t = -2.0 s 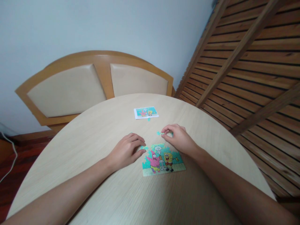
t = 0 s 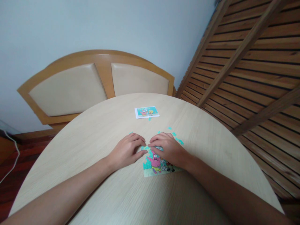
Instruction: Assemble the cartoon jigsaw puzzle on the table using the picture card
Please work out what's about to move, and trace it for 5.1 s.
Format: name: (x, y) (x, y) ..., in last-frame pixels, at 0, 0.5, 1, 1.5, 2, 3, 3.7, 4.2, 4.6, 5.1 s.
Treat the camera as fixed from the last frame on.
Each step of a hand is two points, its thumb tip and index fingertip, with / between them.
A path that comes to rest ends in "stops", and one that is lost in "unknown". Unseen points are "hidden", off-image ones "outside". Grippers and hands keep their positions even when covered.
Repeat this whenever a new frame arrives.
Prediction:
small turquoise puzzle piece: hidden hidden (136, 138) (137, 142) (136, 142) (144, 149) (145, 149) (145, 147) hidden hidden
left hand: (147, 151)/(147, 148) (140, 142)/(142, 141) (133, 137)/(136, 134) (134, 141)/(134, 143) (134, 142)/(134, 142) (145, 149)/(148, 151) (146, 149)/(149, 151) (144, 145)/(146, 147) (142, 144)/(143, 146) (132, 137)/(134, 134)
right hand: (151, 148)/(149, 148) (154, 155)/(152, 154) (154, 152)/(151, 150) (154, 152)/(151, 149) (154, 149)/(151, 149) (152, 150)/(149, 149) (152, 150)/(148, 149) (152, 150)/(148, 149) (151, 161)/(147, 153) (175, 128)/(172, 129)

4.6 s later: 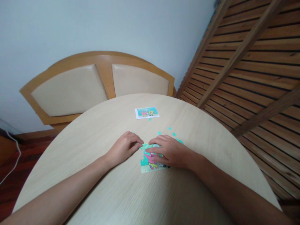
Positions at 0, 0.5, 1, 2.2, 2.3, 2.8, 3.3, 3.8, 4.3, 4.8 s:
small turquoise puzzle piece: (159, 133) (159, 133) (159, 133) hidden hidden (153, 142) (145, 146) (143, 149) stops
left hand: (142, 144)/(143, 146) (132, 137)/(134, 134) (130, 137)/(132, 136) (140, 151)/(143, 139) (140, 151)/(143, 138) (142, 142)/(144, 140) (142, 146)/(147, 146) (140, 148)/(147, 150) (138, 149)/(141, 152) (140, 148)/(141, 151)
right hand: (151, 160)/(147, 153) (175, 128)/(172, 129) (179, 142)/(181, 141) (165, 137)/(165, 135) (165, 137)/(166, 135) (154, 143)/(154, 141) (150, 150)/(147, 145) (147, 159)/(144, 151) stops

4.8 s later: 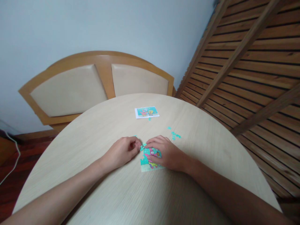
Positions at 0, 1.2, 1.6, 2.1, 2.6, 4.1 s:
small turquoise puzzle piece: (142, 148) (143, 152) (146, 146) (164, 137) (162, 139) hidden
left hand: (140, 148)/(141, 150) (140, 153)/(142, 155) (145, 146)/(146, 145) (150, 175)/(159, 161) (150, 175)/(158, 161) (133, 137)/(134, 138)
right hand: (147, 158)/(145, 150) (148, 156)/(146, 152) (148, 151)/(146, 146) (164, 136)/(162, 134) (163, 140)/(162, 141) (170, 131)/(168, 129)

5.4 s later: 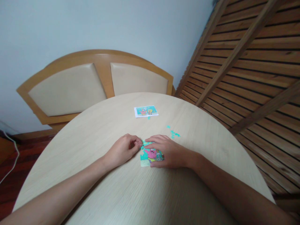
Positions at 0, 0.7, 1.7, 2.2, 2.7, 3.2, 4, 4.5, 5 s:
small turquoise puzzle piece: (178, 135) (178, 135) (178, 135) (177, 135) (177, 134) (176, 135) (174, 136) (149, 145) (140, 149)
left hand: (141, 144)/(142, 148) (140, 145)/(141, 148) (139, 145)/(141, 138) stops
right hand: (152, 168)/(145, 149) (151, 168)/(147, 149) (151, 167)/(144, 150) (167, 131)/(165, 129) (178, 133)/(177, 134) (179, 136)/(177, 135) (178, 138)/(176, 137) (150, 147)/(146, 143) (144, 150)/(136, 152)

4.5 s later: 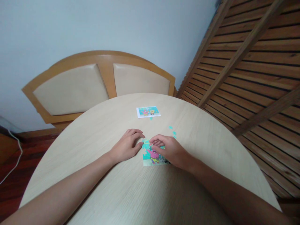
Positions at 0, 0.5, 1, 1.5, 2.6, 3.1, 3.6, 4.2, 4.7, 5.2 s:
partly assembled cartoon jigsaw puzzle: (160, 154) (160, 154) (160, 154) (160, 154) (159, 150) (155, 150) stops
small turquoise puzzle piece: (151, 118) (151, 118) (151, 118) (151, 118) (151, 118) (151, 118) (151, 118) (151, 118) (157, 126) (164, 136)
small turquoise puzzle piece: (151, 146) (143, 149) (144, 149) (145, 149) hidden hidden hidden hidden hidden hidden
left hand: (142, 143)/(145, 139) (142, 143)/(145, 139) (143, 143)/(145, 139) (143, 142)/(145, 140) (146, 161)/(153, 154) (152, 172)/(161, 160) (154, 182)/(163, 165) (158, 176)/(164, 164) (156, 177)/(163, 163) (156, 178)/(165, 164)
right hand: (152, 147)/(148, 143) (147, 150)/(139, 152) (146, 150)/(140, 149) (148, 151)/(144, 150) (174, 138)/(173, 137) (175, 141)/(175, 141) (173, 132)/(172, 130) (158, 129)/(157, 122) (160, 133)/(156, 128) (166, 136)/(163, 137)

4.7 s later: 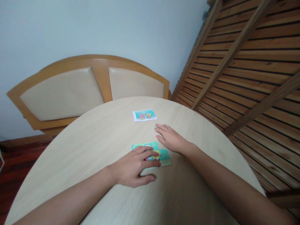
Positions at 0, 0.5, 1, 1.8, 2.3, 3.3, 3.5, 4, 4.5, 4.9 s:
small turquoise puzzle piece: (154, 130) (161, 139) (162, 144) (162, 146) hidden hidden hidden hidden hidden hidden
small turquoise puzzle piece: hidden hidden hidden hidden hidden (164, 137) (164, 137) (163, 138) (162, 140) (160, 143)
right hand: (157, 136)/(153, 131) (163, 139)/(160, 140) (164, 146)/(163, 144) (164, 146)/(162, 146) (163, 147)/(162, 146) (167, 136)/(163, 135) (165, 138)/(162, 136) (164, 139)/(162, 138) (163, 139)/(161, 140) (163, 141)/(161, 141)

